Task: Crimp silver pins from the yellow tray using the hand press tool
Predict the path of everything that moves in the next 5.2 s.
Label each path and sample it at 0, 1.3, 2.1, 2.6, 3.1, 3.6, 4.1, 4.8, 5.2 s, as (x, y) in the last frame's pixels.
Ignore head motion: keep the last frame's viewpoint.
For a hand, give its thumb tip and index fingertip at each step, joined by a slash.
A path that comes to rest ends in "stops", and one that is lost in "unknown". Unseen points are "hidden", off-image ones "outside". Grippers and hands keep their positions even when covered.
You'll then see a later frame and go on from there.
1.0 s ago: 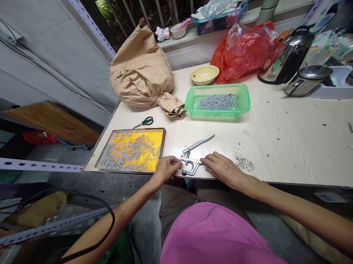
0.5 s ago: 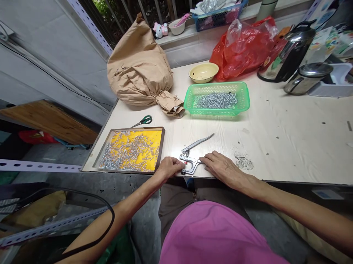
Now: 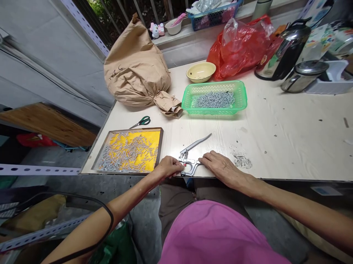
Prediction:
silver hand press pliers: (192, 161) (193, 159) (193, 159) (195, 159) (195, 159) (195, 152) (196, 151) (183, 153) (182, 148)
left hand: (186, 167)/(179, 172) (187, 168)/(183, 171) (187, 168)/(184, 171) (188, 168)/(183, 172) (189, 167)/(183, 173) (195, 159)/(196, 146) (195, 154)/(194, 153) (216, 171)/(214, 162) (191, 185)/(194, 180)
right hand: (207, 165)/(200, 165) (206, 133)/(203, 134) (204, 137)/(200, 137) (203, 150)/(202, 139) (206, 163)/(204, 145) (201, 160)/(197, 146) (199, 153)/(202, 151) (201, 136)/(200, 136) (177, 162)/(179, 166)

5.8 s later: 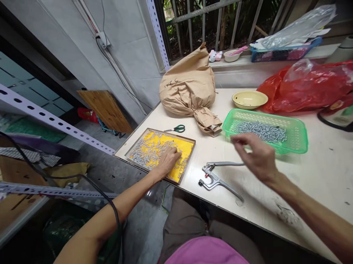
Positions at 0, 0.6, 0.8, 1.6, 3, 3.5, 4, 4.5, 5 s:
silver hand press pliers: (216, 178) (220, 175) (228, 175) (233, 175) (234, 175) (241, 174) (240, 171) (227, 172) (226, 168)
small silver pin: hidden (195, 162) (207, 174) (215, 180) (218, 181) hidden hidden hidden hidden
left hand: (180, 157)/(181, 159) (193, 164)/(194, 163) (209, 176)/(206, 175) (219, 180)/(212, 182) (221, 182)/(214, 183) (232, 179)/(234, 167) (232, 174)/(231, 171) (244, 194)/(247, 182) (246, 205)/(246, 190)
right hand: (235, 143)/(229, 139) (233, 187)/(230, 187) (241, 180)/(238, 183) (244, 181)/(240, 181) (236, 179)/(238, 168) (239, 182)/(235, 167) (237, 173)/(238, 172) (243, 164)/(239, 162) (215, 179)/(214, 179)

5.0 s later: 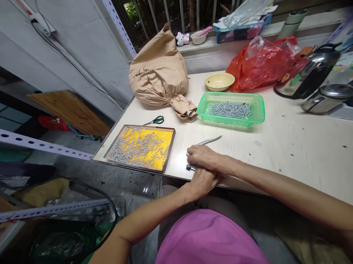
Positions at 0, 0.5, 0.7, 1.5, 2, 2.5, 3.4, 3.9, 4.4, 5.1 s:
silver hand press pliers: (200, 149) (196, 154) (192, 161) (192, 161) (201, 157) (209, 154) (208, 158) (206, 159) (205, 160) (213, 157)
small silver pin: hidden (173, 154) (204, 117) hidden hidden hidden hidden hidden hidden hidden
small silver pin: hidden hidden hidden hidden (184, 157) (195, 163) (198, 167) (198, 170) (198, 170) hidden
left hand: (221, 177)/(221, 165) (220, 180)/(222, 169) (196, 165)/(199, 156) (155, 150)/(156, 153) (184, 157)/(181, 157) (199, 162)/(194, 166) (202, 169)/(197, 172) (203, 172)/(197, 176) (203, 171)/(196, 176) (210, 164)/(212, 150)
right hand: (195, 161)/(194, 162) (179, 154)/(177, 156) (206, 118)/(205, 116) (217, 155)/(214, 153) (216, 162)/(213, 164) (223, 158)/(220, 161) (224, 160)/(220, 161) (215, 166)/(209, 142) (213, 164)/(210, 148) (218, 166)/(214, 147)

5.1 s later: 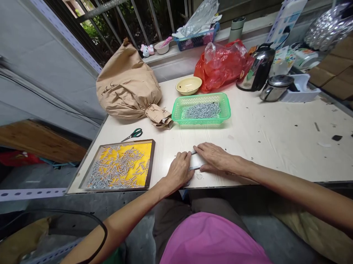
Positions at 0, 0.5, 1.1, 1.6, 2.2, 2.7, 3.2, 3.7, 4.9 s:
silver hand press pliers: (194, 161) (193, 161) (182, 165) (184, 160) (183, 173) (182, 168) (184, 166) (184, 166) (183, 169)
small silver pin: hidden hidden hidden hidden hidden hidden (171, 174) (175, 174) (176, 179)
left hand: (192, 169)/(192, 154) (195, 163)/(192, 163) (208, 179)/(208, 168) (208, 186)/(209, 173) (133, 172)/(137, 175) (136, 170)/(138, 173) (173, 172)/(172, 175) (177, 173)/(175, 178) (177, 178)/(174, 184)
right hand: (200, 169)/(194, 151) (197, 161)/(199, 161) (192, 144)/(189, 143) unknown

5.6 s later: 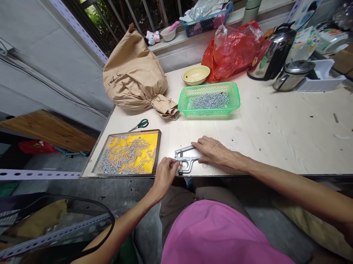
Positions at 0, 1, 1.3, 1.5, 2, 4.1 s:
silver hand press pliers: (188, 158) (197, 152) (197, 151) (186, 152) (184, 158) (186, 160)
left hand: (181, 163)/(179, 165) (197, 156)/(195, 153) (197, 156)/(196, 148) (199, 164)/(199, 152) (212, 177)/(209, 163) (92, 242)/(101, 213)
right hand: (199, 160)/(194, 147) (200, 153)/(203, 153) (200, 154)/(200, 147) (200, 149)/(200, 145) (189, 141)/(191, 142) (226, 226)/(233, 206)

